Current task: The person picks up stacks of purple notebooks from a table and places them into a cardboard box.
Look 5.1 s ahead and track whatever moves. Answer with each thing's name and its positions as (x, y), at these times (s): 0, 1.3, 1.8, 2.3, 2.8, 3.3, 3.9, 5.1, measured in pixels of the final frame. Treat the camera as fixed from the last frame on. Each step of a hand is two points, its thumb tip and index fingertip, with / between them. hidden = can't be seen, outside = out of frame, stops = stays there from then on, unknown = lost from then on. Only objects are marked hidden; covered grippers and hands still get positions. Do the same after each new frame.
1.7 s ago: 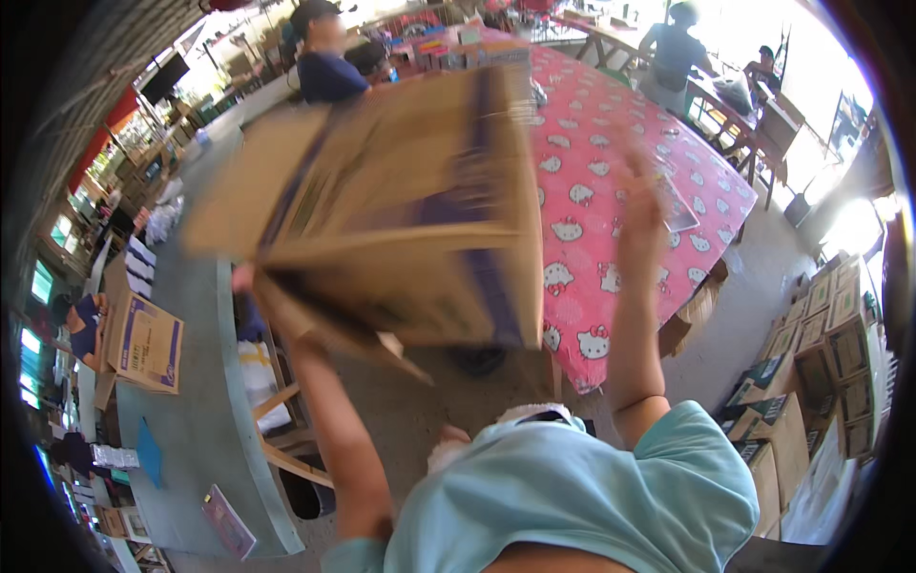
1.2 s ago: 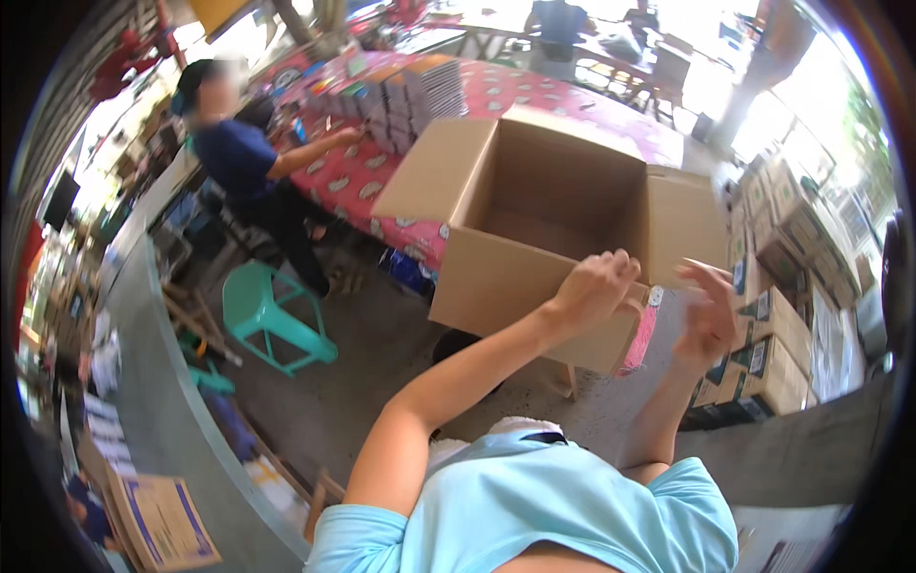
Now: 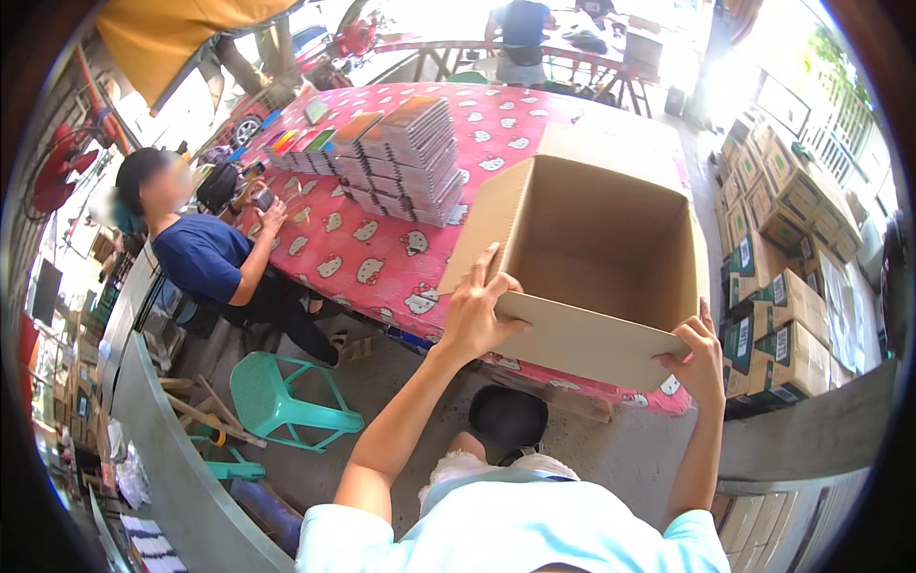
purple notebook stack: hidden (576, 208) (543, 265) (547, 264) (544, 259) (535, 240) stops
purple notebook stack: hidden hidden hidden (430, 127) (437, 138) (474, 86) (584, 271) (576, 269)
left hand: (519, 321)/(510, 286) (506, 344)/(509, 308) (499, 346)/(513, 303) (438, 187)/(438, 177) (442, 161)/(409, 146) (462, 130)/(419, 94) (491, 296)/(517, 268) (434, 179)/(397, 165)
right hand: (663, 362)/(675, 343) (590, 196)/(577, 205) (539, 268)/(575, 261) (542, 292)/(532, 265) (547, 301)/(535, 273) (496, 116)/(544, 89) (585, 267)/(603, 272) (548, 270)/(559, 256)

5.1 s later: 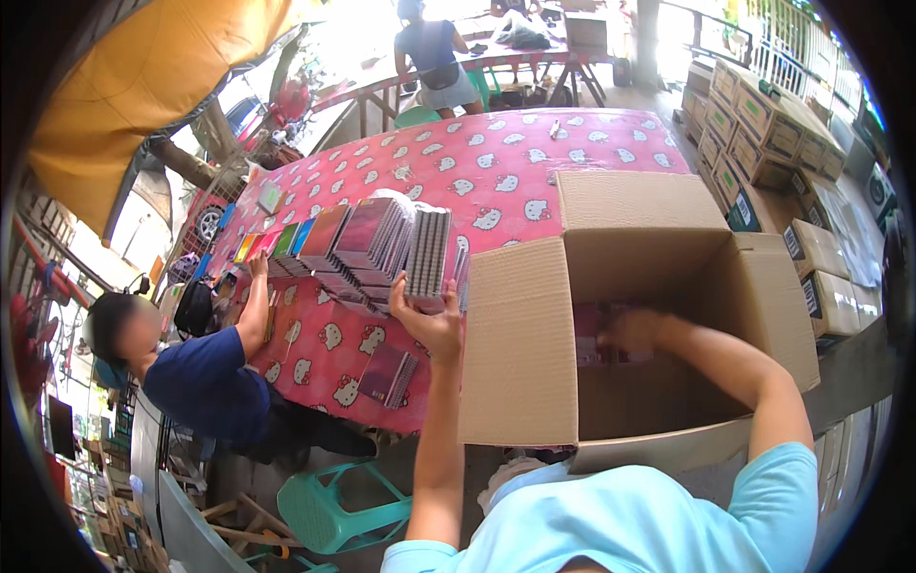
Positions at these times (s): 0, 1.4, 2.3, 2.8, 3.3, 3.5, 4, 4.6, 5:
purple notebook stack: (428, 255) (664, 327) stops
purple notebook stack: (388, 374) (388, 374) (358, 368) (648, 334) (592, 395) stops
purple notebook stack: hidden (435, 266) (435, 266) (435, 266) (435, 266) (435, 266) (439, 276) (590, 299) (650, 392)
left hand: (450, 287)/(399, 283) (572, 457)/(581, 399) (392, 375)/(342, 375) (574, 484)/(594, 420) (554, 452)/(559, 402) (408, 293)/(401, 299) (443, 298)/(412, 301) (584, 392)/(511, 361) (485, 397)/(400, 352)
right hand: (602, 345)/(606, 320) (643, 371)/(651, 319) (597, 280)/(606, 234) (660, 287)/(648, 313) (590, 405)/(596, 404) (590, 399)/(599, 394) (602, 404)/(612, 389) (589, 340)/(593, 212) (631, 401)/(649, 371)

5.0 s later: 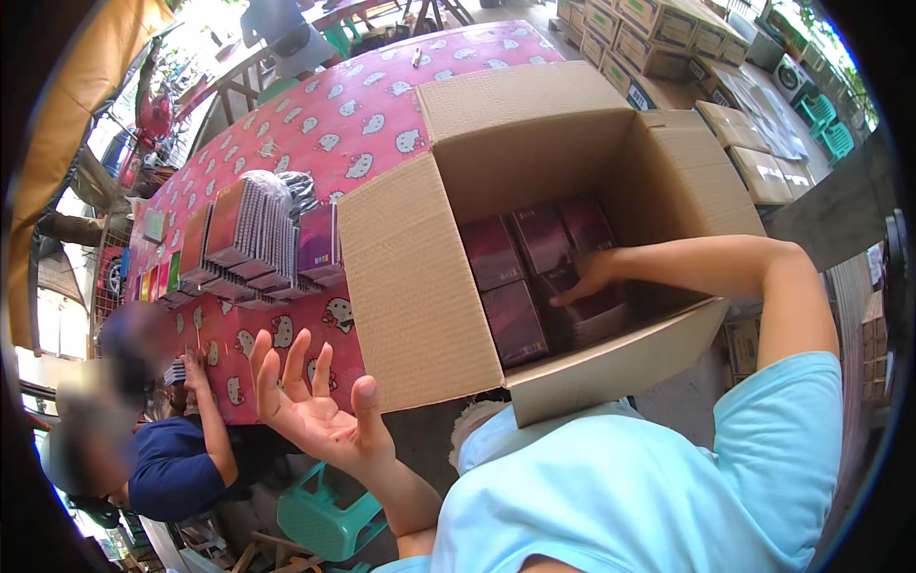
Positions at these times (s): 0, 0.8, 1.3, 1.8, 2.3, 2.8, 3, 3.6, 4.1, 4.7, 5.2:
purple notebook stack: (581, 298) (566, 309) stops
purple notebook stack: (319, 239) (319, 246) (272, 287) (563, 207) (613, 282) (610, 300) stops
purple notebook stack: hidden (239, 226) (239, 226) (239, 226) (239, 226) (239, 226) (237, 223) (256, 216) (536, 212) (502, 235) (491, 240)
purple notebook stack: hidden hidden (328, 252) (328, 252) (328, 252) (328, 252) (328, 252) (328, 252) (328, 252) (329, 246) (239, 270)
left hand: (368, 377)/(262, 354) (307, 254)/(322, 266) (310, 303)/(264, 324) (527, 380)/(393, 287) (321, 367)/(248, 343) (211, 270)/(230, 273) (209, 229)/(228, 251) (301, 254)/(209, 268) (269, 322)/(260, 318) (349, 257)/(309, 279) (270, 290)/(205, 304)
right hand: (563, 313)/(573, 275) (568, 292)/(581, 265) (534, 242)/(522, 208) (553, 230)/(523, 127) (604, 290)/(608, 247) (594, 268)/(604, 249) (586, 252)/(606, 228) (511, 223)/(495, 183) (531, 194)/(543, 192) (483, 243)/(514, 215) (486, 188)/(482, 162)

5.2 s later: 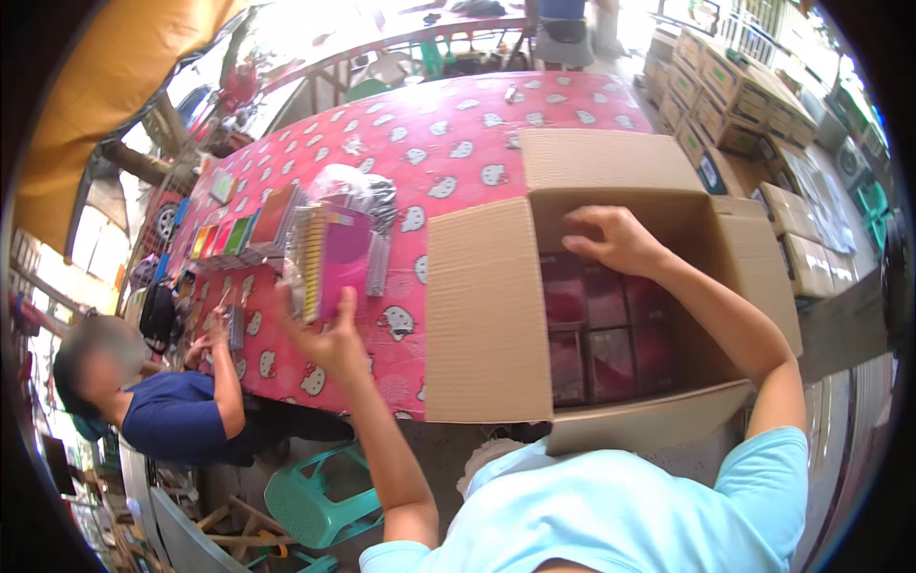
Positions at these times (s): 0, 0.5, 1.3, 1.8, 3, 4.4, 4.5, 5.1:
purple notebook stack: (329, 262) (644, 258) (611, 287) stops
purple notebook stack: (324, 236) (324, 236) (335, 228) (340, 245) (649, 282) stops
purple notebook stack: hidden hidden hidden hidden (332, 255) (637, 300) (606, 340) (580, 362)
left hand: (349, 287)/(280, 282) (477, 396)/(393, 303) (316, 249)/(314, 272) (360, 261)/(315, 271) (339, 338)/(294, 325) (317, 307)/(292, 290) (292, 299)/(278, 297) (293, 254)/(265, 260)
right hand: (568, 243)/(567, 217) (646, 231)/(648, 216) (584, 330)/(582, 276) (588, 328)/(581, 275) (620, 326)/(638, 264) (648, 268)/(627, 288) (603, 304)/(596, 331) (584, 376)/(613, 360)

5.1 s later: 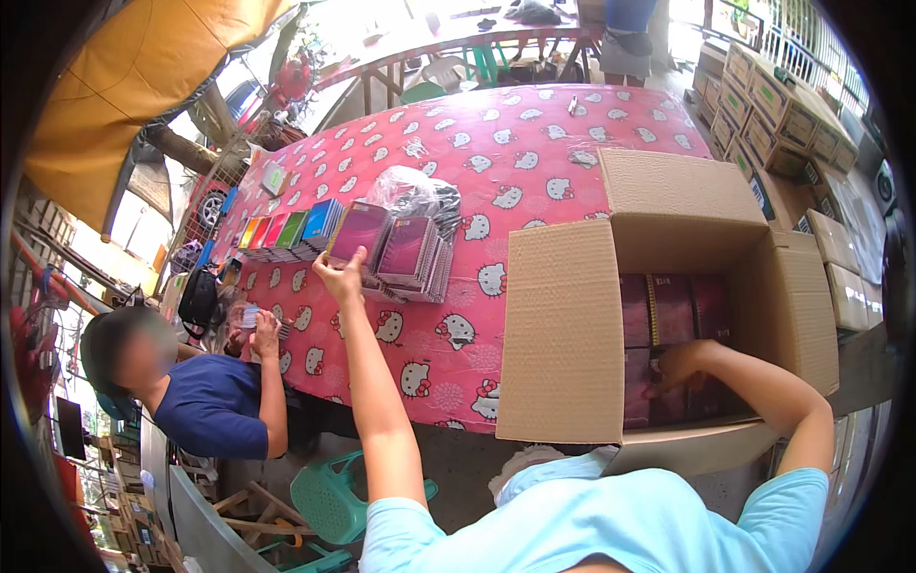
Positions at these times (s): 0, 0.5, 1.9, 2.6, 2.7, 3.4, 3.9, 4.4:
purple notebook stack: (358, 236) (450, 232) (681, 388) (687, 396) stops
purple notebook stack: hidden hidden (368, 244) (608, 308) (775, 323) (730, 382) (721, 382) (728, 400)
left hand: (361, 247)/(329, 250) (472, 283)/(375, 278) (374, 248)/(348, 274) (608, 366)/(501, 331) (688, 489)/(639, 374) unknown
right hand: (644, 398)/(670, 384) (653, 313)/(640, 241) (669, 404)/(631, 376) (689, 357)/(687, 212) (767, 325)/(786, 202) (733, 358)/(740, 327) (699, 391)/(687, 362) (708, 382)/(724, 345)

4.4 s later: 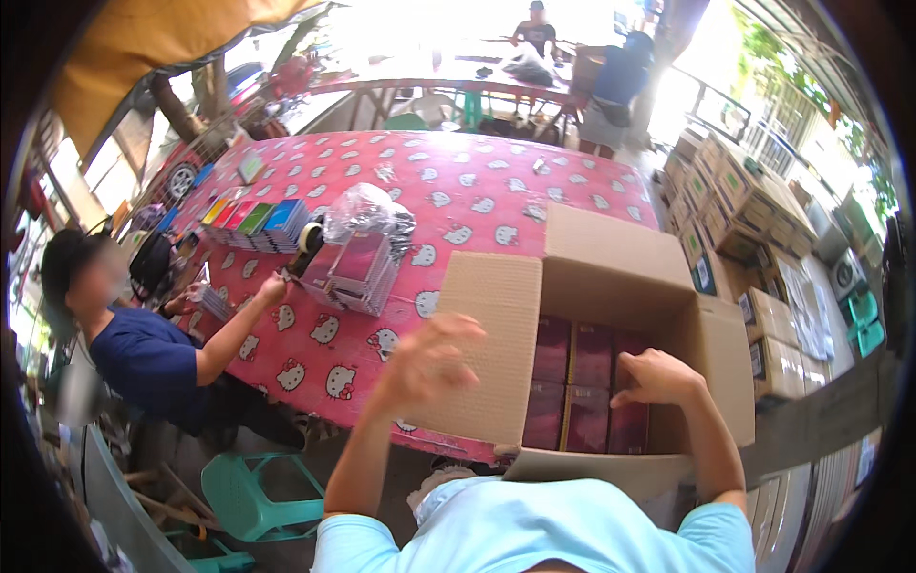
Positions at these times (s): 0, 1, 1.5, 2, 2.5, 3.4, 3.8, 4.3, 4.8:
purple notebook stack: (359, 262) (446, 246) (565, 350) (556, 339) stops
purple notebook stack: hidden hidden (366, 275) (366, 275) (374, 279) (632, 344) (596, 347) stops
left hand: (464, 370)/(466, 336) (460, 318)/(371, 258) (478, 372)/(418, 290) (327, 309)/(317, 320) (379, 291)/(354, 294) (511, 397)/(412, 301) (307, 351)/(262, 327) (316, 278)/(310, 297) (350, 289)/(316, 275)
right hand: (614, 412)/(631, 382) (575, 334)/(572, 268) (577, 350)/(575, 329) (547, 381)/(543, 331) (554, 382)/(549, 331) (631, 328)/(643, 306) (561, 389)/(573, 320) (554, 382)/(565, 322) (564, 365)/(572, 307)

